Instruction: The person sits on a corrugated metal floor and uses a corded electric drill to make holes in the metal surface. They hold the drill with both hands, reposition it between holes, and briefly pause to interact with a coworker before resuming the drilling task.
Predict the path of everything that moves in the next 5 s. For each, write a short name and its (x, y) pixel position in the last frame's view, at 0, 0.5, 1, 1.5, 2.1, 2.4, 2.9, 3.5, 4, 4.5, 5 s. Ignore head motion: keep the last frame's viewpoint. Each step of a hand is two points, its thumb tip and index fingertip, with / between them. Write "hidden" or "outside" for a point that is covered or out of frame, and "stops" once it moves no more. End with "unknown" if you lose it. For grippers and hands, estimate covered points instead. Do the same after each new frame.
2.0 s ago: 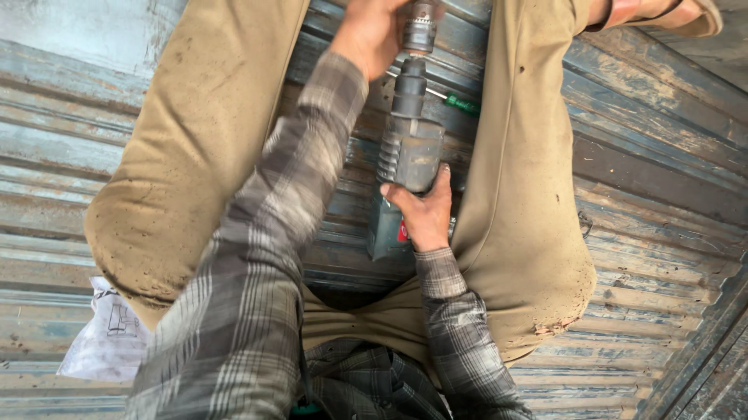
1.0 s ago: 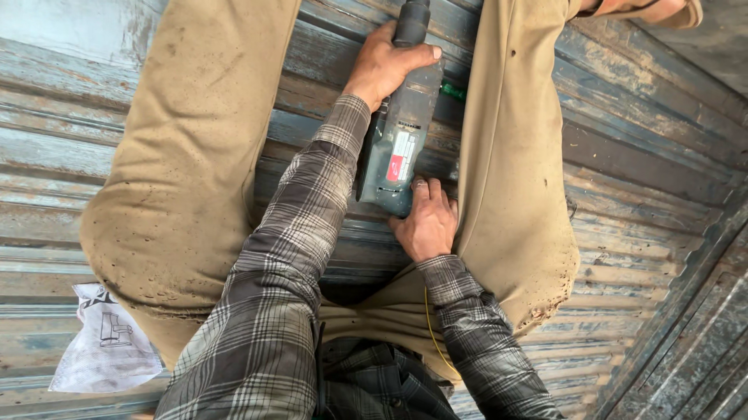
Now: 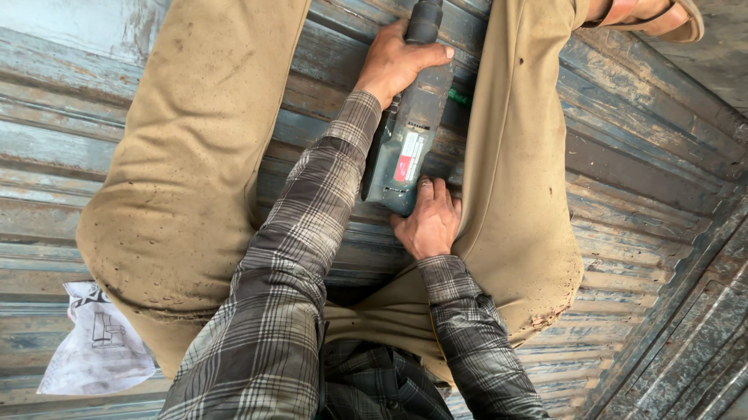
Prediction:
grey and teal corded electric drill: (414, 125) (413, 124) (413, 124) (413, 124) (412, 124) (413, 123) (413, 123) (413, 99) (406, 151) (416, 187) (407, 189)
left hand: (445, 56)/(432, 42) (447, 51)/(434, 35) (447, 53)/(431, 42) (448, 55)/(431, 43) (447, 55)/(431, 41) (446, 55)/(430, 40) (446, 56)/(429, 42) (443, 29)/(427, 15) (429, 116)/(411, 86) outside outside
right hand: (394, 217)/(421, 176) (390, 210)/(417, 183) (391, 207)/(416, 185) (390, 207)/(415, 185) (390, 210)/(417, 183) (391, 207)/(416, 184) (390, 205)/(415, 185) (391, 189)/(419, 164) (378, 186)/(415, 159) (405, 216)/(419, 181) (398, 217)/(411, 186)

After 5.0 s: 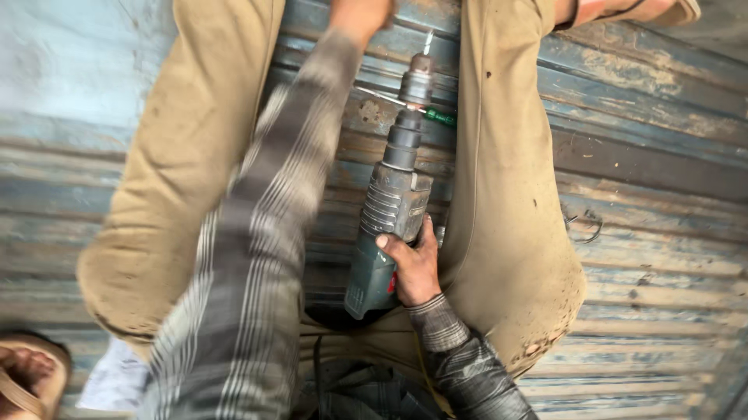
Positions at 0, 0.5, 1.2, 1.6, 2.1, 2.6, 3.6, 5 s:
grey and teal corded electric drill: (394, 210) (384, 213) (384, 214) (395, 202) (384, 165) (393, 155) (393, 149) (387, 144)
left hand: (396, 8)/(395, 16) (384, 6)/(398, 13) (386, 15)/(397, 28) (410, 15)/(421, 29) (395, 114)/(391, 96) (402, 101)/(397, 84) (403, 92)/(397, 74) (396, 87)/(390, 64)
right hand: (383, 239)/(401, 207) (374, 244)/(392, 207) (379, 244)/(395, 205) (371, 223)/(404, 201) (361, 218)/(398, 170) (385, 245)/(410, 194) (381, 240)/(408, 188) (374, 234)/(401, 185)

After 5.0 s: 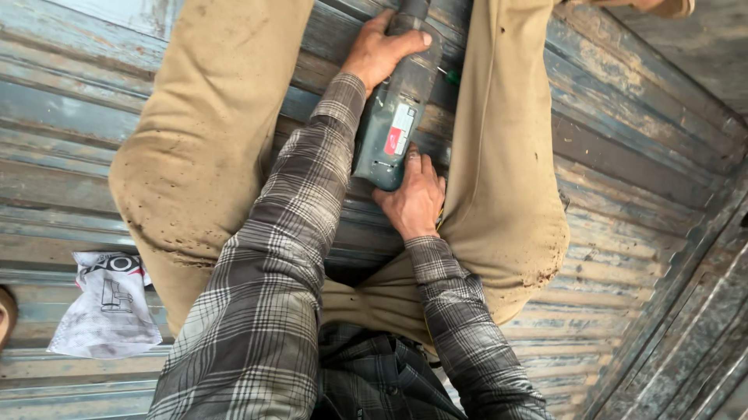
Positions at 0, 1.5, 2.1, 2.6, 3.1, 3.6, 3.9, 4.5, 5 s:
right hand: (376, 191)/(411, 143) (381, 192)/(416, 144) (380, 193)/(415, 144) (382, 192)/(417, 145) (384, 184)/(410, 164) stops

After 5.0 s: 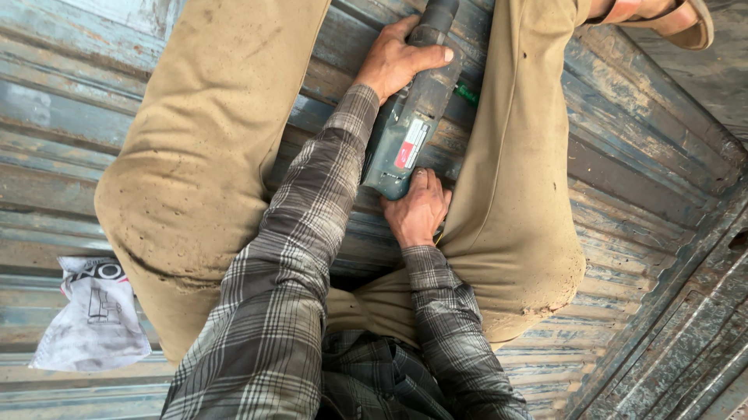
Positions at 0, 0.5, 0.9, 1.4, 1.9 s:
grey and teal corded electric drill: (417, 113) (425, 106) (393, 138) (390, 152) (389, 149)
left hand: (448, 56)/(439, 34) (458, 41)/(439, 10) (421, 87)/(407, 48) (420, 112)/(387, 58) (424, 107)/(394, 51)
right hand: (387, 193)/(410, 177) (391, 192)/(420, 169) (426, 166)/(436, 149) unknown

